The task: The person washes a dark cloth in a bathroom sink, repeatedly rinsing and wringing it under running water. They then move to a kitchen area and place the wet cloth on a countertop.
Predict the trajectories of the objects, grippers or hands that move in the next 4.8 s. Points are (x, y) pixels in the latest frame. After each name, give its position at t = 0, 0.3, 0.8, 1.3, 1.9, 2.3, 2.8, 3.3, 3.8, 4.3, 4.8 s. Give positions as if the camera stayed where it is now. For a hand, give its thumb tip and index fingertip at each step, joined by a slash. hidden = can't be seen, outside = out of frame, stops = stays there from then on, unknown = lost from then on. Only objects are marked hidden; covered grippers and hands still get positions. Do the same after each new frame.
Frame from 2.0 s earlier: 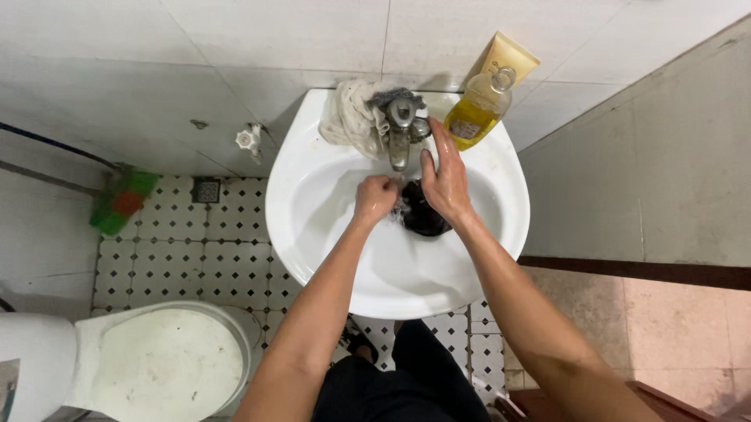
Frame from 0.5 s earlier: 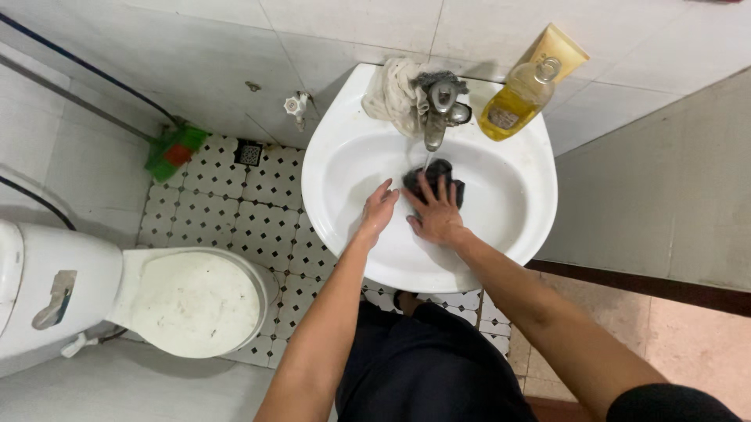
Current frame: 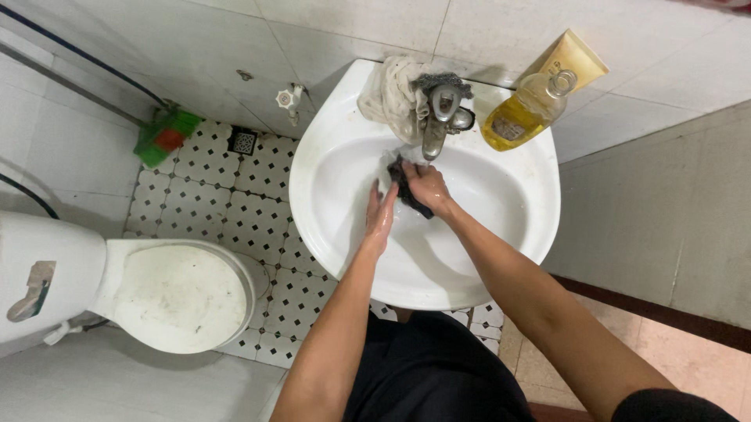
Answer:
dark striped cloth: hidden hidden (417, 197) (414, 187) (391, 162) (404, 182) (418, 183) (401, 166) (407, 168) (408, 205) (440, 180)
dark striped cloth: hidden hidden (421, 226) (415, 209) (414, 199) (462, 208) (462, 191) stops
left hand: (395, 186)/(378, 178) (433, 114)/(438, 130) (401, 128)/(412, 137) (408, 172)/(403, 167) (395, 142)/(395, 149) (425, 147)/(406, 164) (410, 170)/(412, 153) (392, 199)/(397, 185) (394, 197)/(397, 176) (398, 224)/(402, 219) (404, 157)/(412, 154)
right hand: (406, 166)/(410, 179) (426, 189)/(426, 186) (423, 191)/(423, 187) (431, 175)/(429, 177) (418, 198)/(419, 167) (456, 222)/(462, 210) (453, 172)/(456, 161) (416, 198)/(418, 183) (420, 204)/(415, 187) (422, 235)/(424, 225) (482, 175)/(483, 173)

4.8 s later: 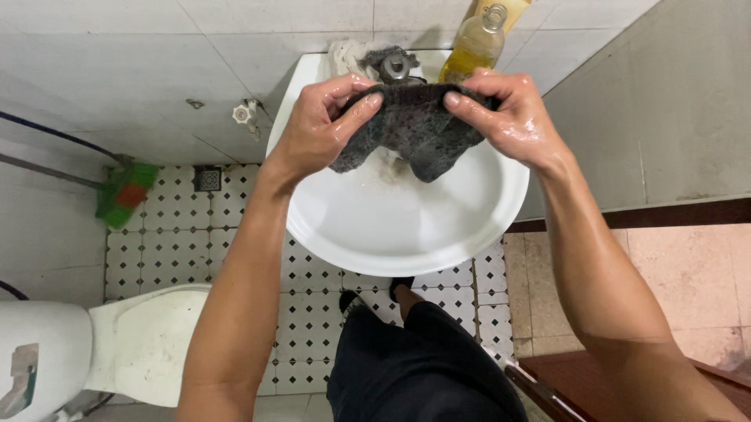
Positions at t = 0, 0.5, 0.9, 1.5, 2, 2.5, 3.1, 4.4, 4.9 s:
dark striped cloth: (411, 127) (374, 154) (378, 149) (397, 187) (405, 94) (420, 136) (405, 153) (309, 102) (296, 100)
dark striped cloth: (432, 161) (432, 161) (432, 161) (432, 161) (432, 161) (432, 161) (432, 161) (432, 161) (404, 171)
left hand: (372, 110)/(378, 108) (371, 170)/(369, 170) (374, 166)/(372, 161) (397, 182)/(393, 179) (403, 130)/(407, 113) (416, 133)/(420, 83) (414, 159)/(416, 162) (314, 124)/(293, 112) (342, 143)/(317, 119)
right hand: (447, 111)/(447, 112) (387, 173)/(390, 160) (394, 177)/(390, 163) (409, 183)/(399, 174) (421, 81)/(413, 75) (397, 162)/(405, 133) (421, 131)/(396, 113) (409, 157)/(395, 173) (414, 170)/(419, 159)

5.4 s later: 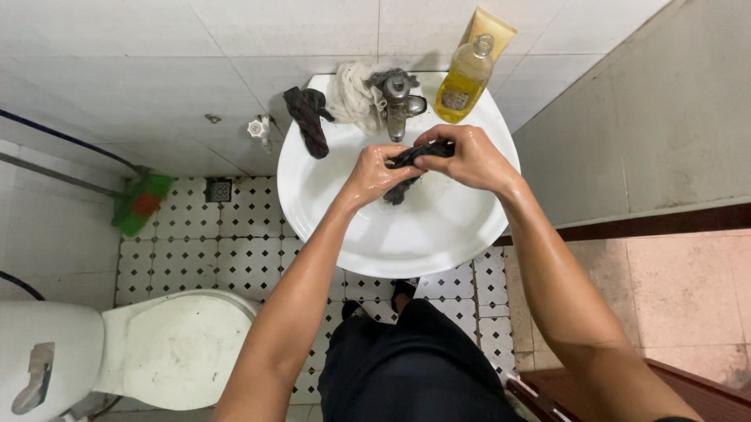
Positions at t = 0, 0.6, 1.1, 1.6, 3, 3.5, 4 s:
dark striped cloth: (412, 164) (392, 153) (380, 182) (384, 159) (400, 173) (375, 163) (390, 159)
left hand: (417, 172)/(417, 158) (350, 88)/(356, 92) (370, 214)/(369, 208) (380, 186)/(376, 185) (379, 155)/(373, 151) (378, 184)/(374, 176) (402, 177)/(397, 156)
right hand: (420, 165)/(418, 148) (439, 133)/(465, 137) (402, 206)/(400, 194) (401, 184)/(404, 185) (417, 160)/(420, 159) (403, 183)/(404, 176) (406, 171)/(397, 164)

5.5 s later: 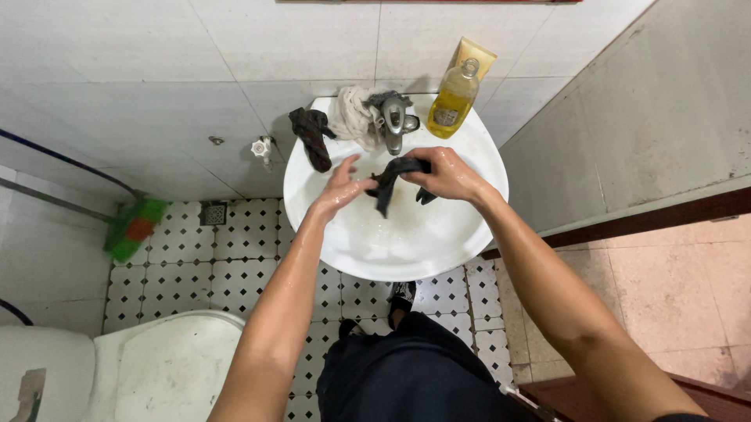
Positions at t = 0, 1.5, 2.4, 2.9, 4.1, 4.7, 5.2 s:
dark striped cloth: (312, 135) (312, 135) (312, 135) (312, 135) (326, 137) (641, 261) outside
dark striped cloth: (398, 177) (401, 163) (407, 136) (411, 158) (427, 192) (673, 257) outside
left hand: (373, 182)/(358, 160) (394, 177)/(387, 171) (402, 127)/(420, 120) (405, 170)/(401, 169) (343, 147)/(331, 135) (670, 295)/(668, 286) outside
right hand: (407, 177)/(404, 169) (416, 168)/(416, 165) (399, 160)/(408, 131) (423, 159)/(421, 151) (431, 203)/(437, 198) (655, 277)/(641, 258) outside

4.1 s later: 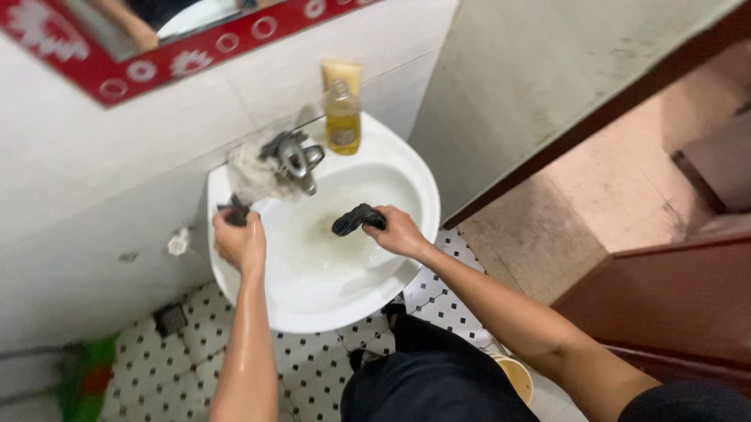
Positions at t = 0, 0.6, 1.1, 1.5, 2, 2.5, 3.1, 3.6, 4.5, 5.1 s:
dark striped cloth: (236, 212) (600, 191) outside outside outside outside outside outside outside outside
dark striped cloth: (358, 219) (577, 174) outside outside outside outside outside outside outside outside
left hand: (257, 217)/(239, 211) (600, 215)/(595, 205) outside outside outside outside outside outside outside outside
right hand: (366, 229)/(371, 219) (583, 199)/(565, 187) outside outside outside outside outside outside outside outside

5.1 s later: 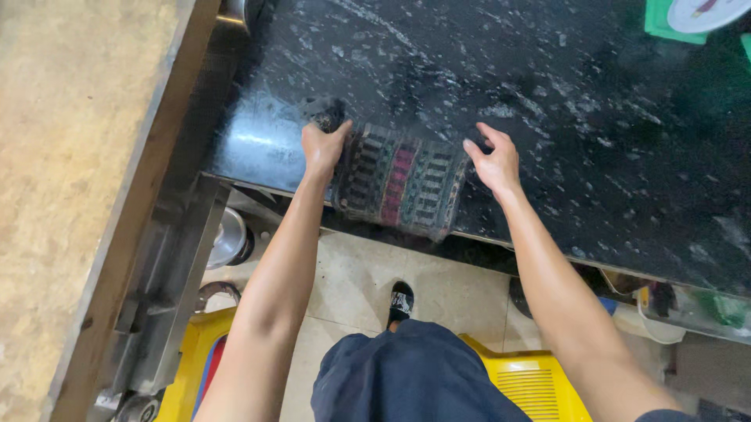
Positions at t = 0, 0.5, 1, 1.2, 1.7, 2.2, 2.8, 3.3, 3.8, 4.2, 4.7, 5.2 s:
dark striped cloth: (323, 115) (386, 183) (449, 281) (477, 304) (547, 398) (517, 369) (517, 328) (524, 300) (548, 204) (546, 229) hidden hidden
left hand: (352, 118)/(346, 124) (366, 151)/(392, 144) (448, 252)/(456, 238) (465, 256)/(477, 246) (533, 363)/(548, 338) (520, 349)/(524, 342) (487, 293)/(492, 277) (480, 241)/(481, 226) (495, 145)/(496, 129) (522, 217)/(524, 186) (217, 366)/(209, 326) outside
right hand: (466, 142)/(476, 125) (412, 172)/(408, 161) (485, 274)/(477, 260) (546, 305)/(538, 297) (598, 367)/(590, 353) (601, 371)/(601, 353) (585, 355)/(607, 329) (625, 297)/(629, 290) (633, 168)/(635, 160) (550, 179)/(546, 170) (273, 336)/(254, 305) outside

